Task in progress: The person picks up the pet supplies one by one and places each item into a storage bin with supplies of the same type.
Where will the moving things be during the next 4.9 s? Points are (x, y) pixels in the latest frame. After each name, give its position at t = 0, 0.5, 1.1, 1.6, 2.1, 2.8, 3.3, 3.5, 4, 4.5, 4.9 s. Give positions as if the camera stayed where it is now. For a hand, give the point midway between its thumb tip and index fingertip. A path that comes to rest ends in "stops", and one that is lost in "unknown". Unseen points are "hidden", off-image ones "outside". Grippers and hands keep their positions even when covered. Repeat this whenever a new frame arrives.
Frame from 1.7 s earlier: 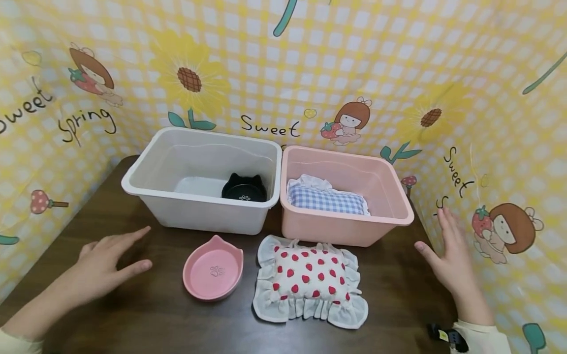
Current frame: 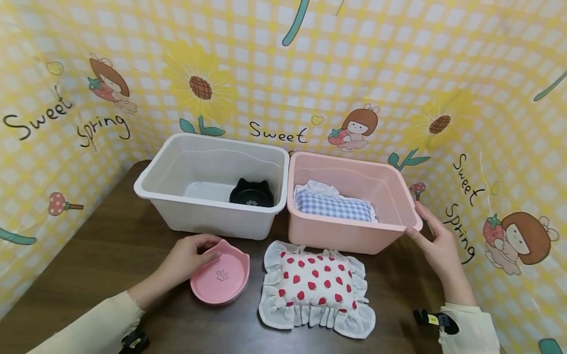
pink cat-shaped pet bowl: (220, 273) (220, 274) (216, 284) (205, 275) (189, 248) (184, 177) (198, 160) (202, 170) (199, 184) (203, 192) (201, 192)
left hand: (214, 246) (215, 246) (202, 255) (192, 244) (178, 216) (174, 147) (193, 136) (195, 147) (192, 163) (193, 173) (192, 173)

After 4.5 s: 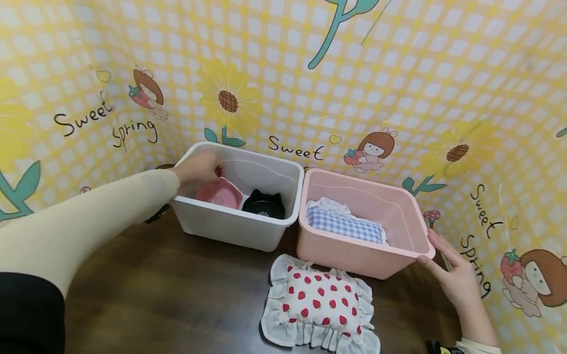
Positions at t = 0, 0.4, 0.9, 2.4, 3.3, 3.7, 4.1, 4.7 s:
left hand: (212, 179) (210, 178) (222, 173) (246, 238) (278, 290) (284, 296) (283, 296) (279, 291)

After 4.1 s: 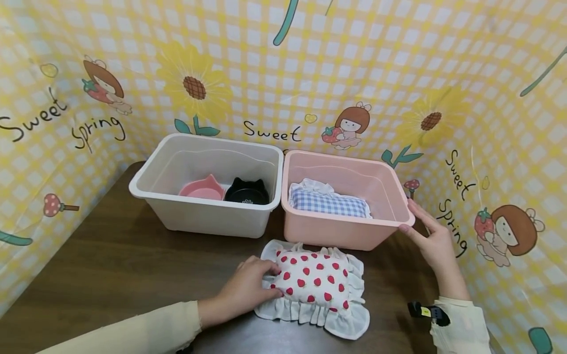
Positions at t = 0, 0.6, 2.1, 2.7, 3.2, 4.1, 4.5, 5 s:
ruffled strawberry-print pillow: (311, 281) (310, 285) (326, 222) (342, 182) (347, 175) (341, 196) stops
left hand: (273, 282) (268, 278) (275, 213) (296, 173) (312, 161) (317, 180) (320, 187) (316, 192)

